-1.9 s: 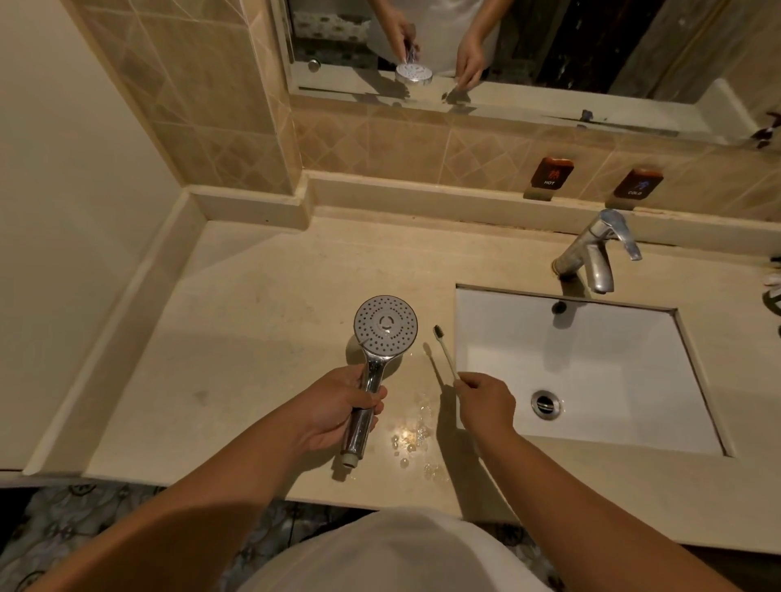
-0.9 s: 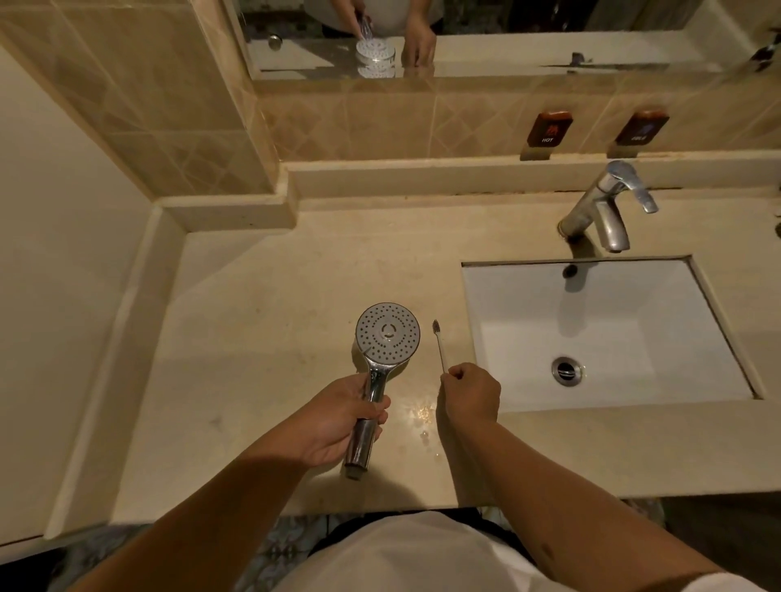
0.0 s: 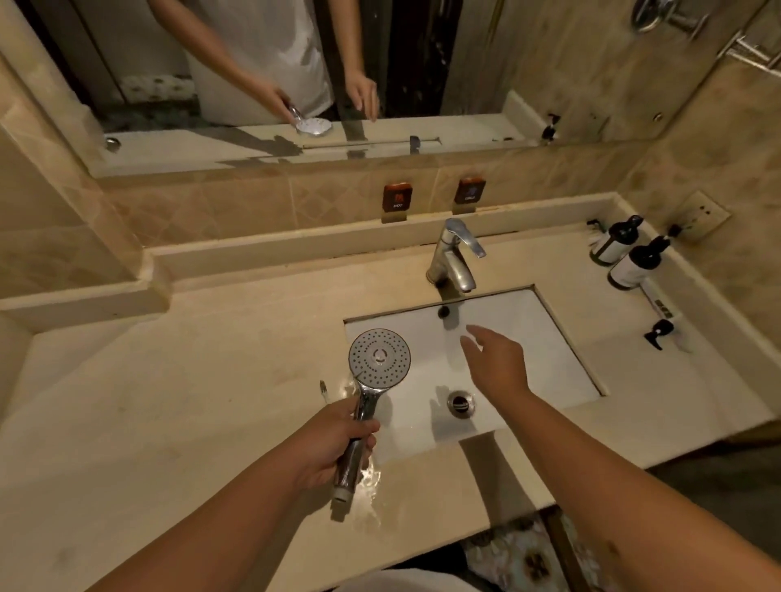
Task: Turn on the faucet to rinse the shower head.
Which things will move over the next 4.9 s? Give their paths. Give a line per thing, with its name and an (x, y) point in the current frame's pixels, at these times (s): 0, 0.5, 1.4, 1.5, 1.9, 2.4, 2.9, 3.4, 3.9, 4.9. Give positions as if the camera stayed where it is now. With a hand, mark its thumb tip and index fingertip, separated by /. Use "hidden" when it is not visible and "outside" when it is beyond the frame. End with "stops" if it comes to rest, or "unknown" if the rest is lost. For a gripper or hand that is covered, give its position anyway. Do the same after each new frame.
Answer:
chrome shower head: (371, 389) (447, 349) (470, 332) (471, 334) (470, 338) (467, 342) (465, 346) (471, 345) (468, 342) (466, 334)
left hand: (375, 431)/(381, 416) (450, 371)/(456, 372) (473, 345)/(481, 347) (474, 347)/(482, 350) (474, 351)/(479, 353) (471, 355)/(475, 359) (468, 360)/(474, 363) (472, 361)/(478, 362) (468, 356)/(475, 357) (466, 349)/(473, 350)
right hand: (465, 336)/(467, 331) (472, 235)/(477, 239) (458, 230)/(453, 245) (458, 230)/(454, 245) (454, 228)/(460, 228) (455, 230)/(453, 240) (456, 230)/(455, 242) (454, 227)/(455, 241) (455, 227)/(462, 237) (449, 228)/(448, 244)

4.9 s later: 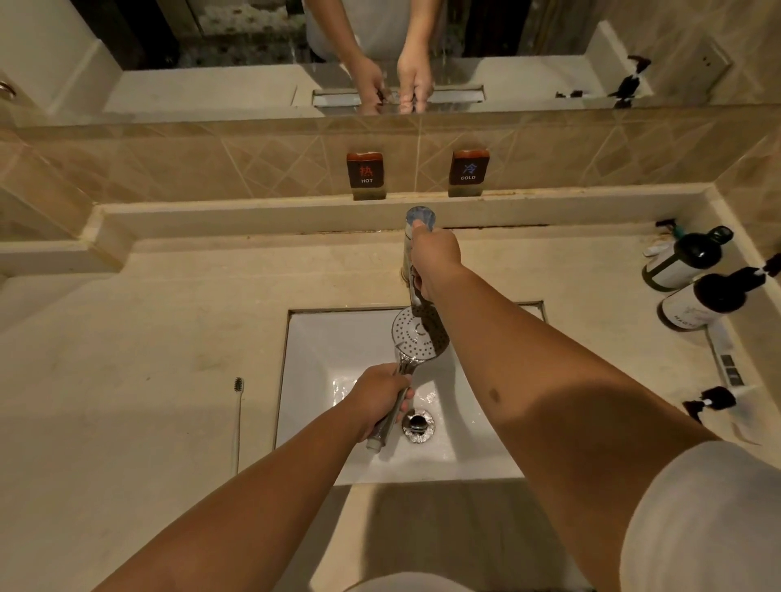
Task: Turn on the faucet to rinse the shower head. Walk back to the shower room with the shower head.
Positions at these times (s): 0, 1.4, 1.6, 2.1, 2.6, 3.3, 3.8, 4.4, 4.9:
chrome shower head: (410, 360) (404, 432) (456, 497) outside hidden hidden hidden hidden hidden
chrome faucet lever: (421, 233) (414, 248) (414, 248) hidden hidden hidden hidden hidden hidden
left hand: (405, 379)/(413, 383) (397, 460)/(409, 463) (434, 552)/(450, 534) outside unknown
right hand: (415, 220)/(415, 240) (344, 493)/(338, 483) (384, 553)/(383, 540) outside outside unknown

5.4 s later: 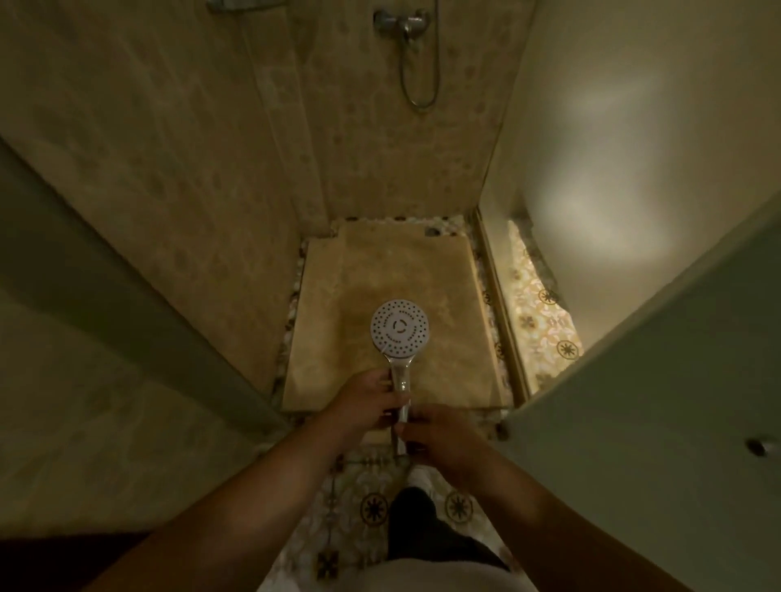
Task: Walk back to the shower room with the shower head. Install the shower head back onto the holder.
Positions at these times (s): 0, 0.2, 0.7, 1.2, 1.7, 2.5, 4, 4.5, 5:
chrome shower head: (400, 360) (414, 296) (422, 206) (397, 121) (405, 70) outside outside outside outside
metal shower hose: (437, 49) (437, 49) (437, 49) (437, 49) (437, 49) (437, 49) outside outside outside
left hand: (411, 395)/(412, 382) (423, 325)/(423, 319) (429, 224)/(430, 224) (401, 137)/(402, 138) (407, 87)/(410, 83) outside outside outside outside
right hand: (394, 429)/(385, 424) (409, 344)/(403, 349) (420, 244)/(416, 246) (392, 151)/(390, 153) (397, 91)/(396, 97) outside outside outside outside

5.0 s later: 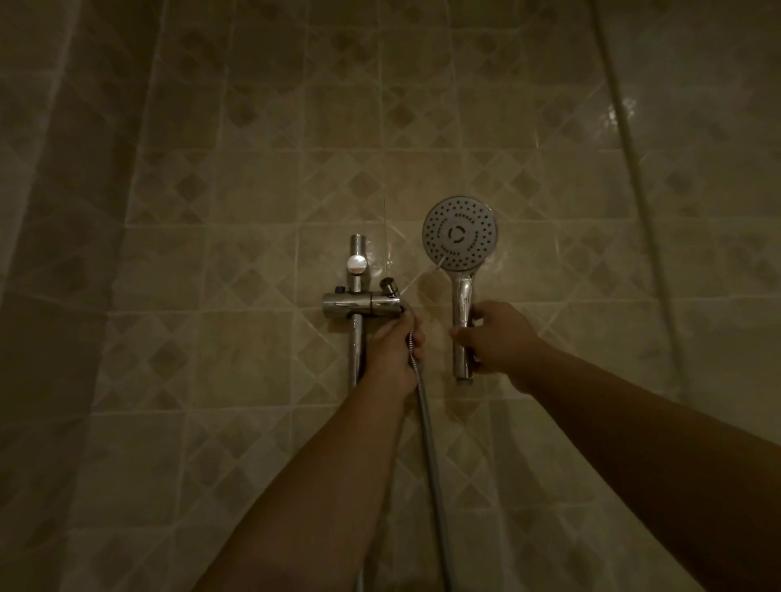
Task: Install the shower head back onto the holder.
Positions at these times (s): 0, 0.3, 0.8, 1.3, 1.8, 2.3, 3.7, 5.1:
chrome shower head: (461, 276) (453, 281) (466, 284) (481, 323) (468, 458) (498, 567) outside outside
metal shower hose: (433, 470) (431, 474) (444, 473) outside outside outside hidden hidden
left hand: (413, 314)/(423, 319) (411, 311)/(423, 318) (434, 328)/(440, 323) (439, 468)/(447, 476) outside outside outside outside
right hand: (451, 330)/(456, 318) (446, 335)/(450, 323) (456, 337)/(459, 325) (470, 387)/(475, 374) (447, 547)/(447, 529) outside outside outside

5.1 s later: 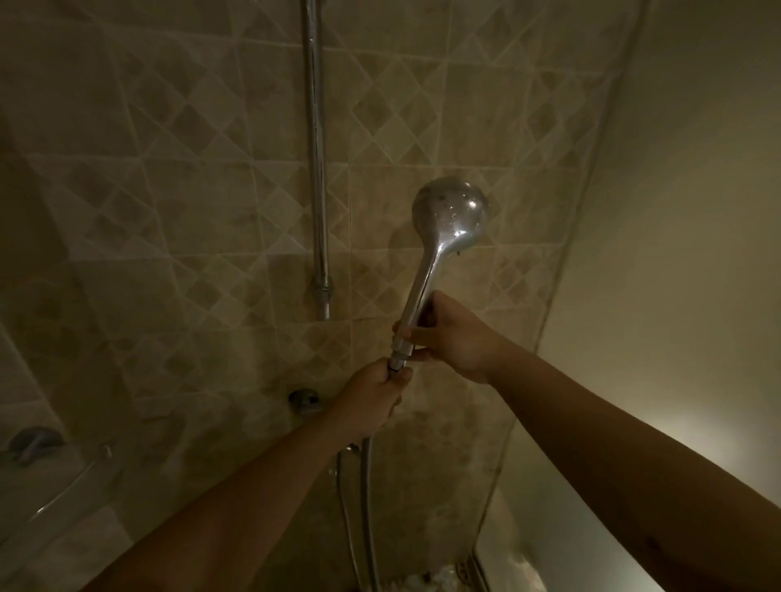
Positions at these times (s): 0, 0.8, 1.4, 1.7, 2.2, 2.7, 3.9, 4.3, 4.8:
chrome shower head: (433, 256) (435, 259) (429, 272) (424, 275) (430, 300) (442, 302) (438, 295) (431, 292) (431, 299)
metal shower hose: (367, 503) (370, 515) (370, 513) (371, 511) (371, 521) (368, 508) (368, 512) (368, 516) (369, 521)
left hand: (407, 368)/(409, 384) (407, 374)/(407, 393) (406, 384)/(405, 399) (402, 388)/(400, 403) (414, 405)/(412, 420) (409, 405)/(413, 413) (410, 397)/(413, 414) (408, 397)/(407, 413) (408, 408)/(406, 422)
right hand: (399, 333)/(403, 312) (396, 332)/(402, 322) (391, 336)/(402, 327) (393, 338)/(396, 327) (397, 355)/(402, 349) (405, 356)/(406, 339) (394, 355)/(409, 337) (398, 349)/(407, 330) (397, 361)/(409, 342)

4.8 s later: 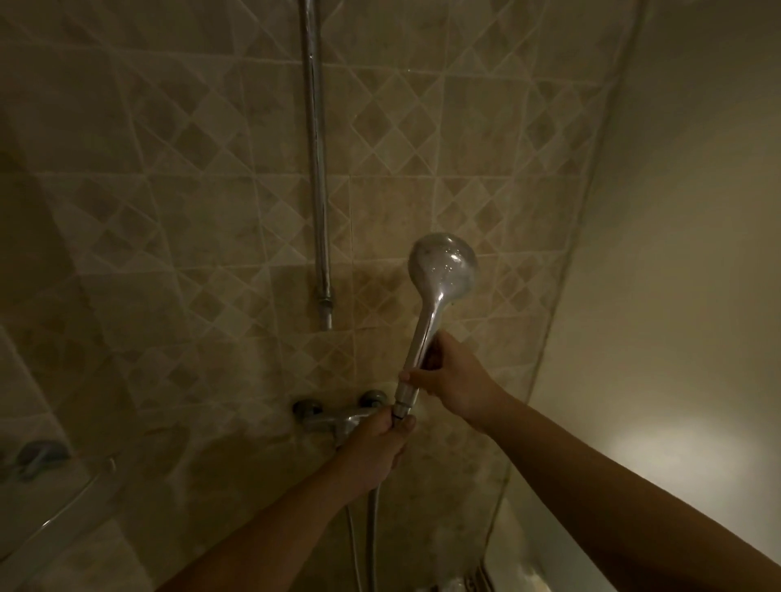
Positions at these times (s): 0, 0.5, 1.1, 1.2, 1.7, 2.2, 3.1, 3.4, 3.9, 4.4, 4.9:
chrome shower head: (432, 309) (438, 319) (441, 311) (441, 311) (431, 318) (430, 329) (431, 316) (434, 316) (421, 316) (424, 323) (435, 334)
metal shower hose: (372, 535) (365, 528) (371, 523) (372, 523) (371, 531) (368, 536) (372, 533) (370, 534) (371, 537) (361, 543) (360, 547)
left hand: (411, 418)/(408, 433) (409, 420)/(407, 431) (408, 417)/(408, 431) (409, 416)/(409, 431) (403, 426)/(403, 440) (402, 429)/(402, 443) (402, 427)/(398, 443) (404, 427)/(403, 440) (402, 430)/(400, 447) (397, 426)/(399, 441) (400, 434)/(398, 450)
right hand: (398, 371)/(411, 353) (401, 368)/(411, 352) (416, 363)/(408, 345) (414, 361)/(414, 347) (405, 365)/(409, 348) (404, 372)/(407, 354) (410, 368)/(402, 356) (408, 367)/(400, 352) (401, 364)/(396, 349) (400, 369)/(397, 356) (405, 375)/(403, 364)

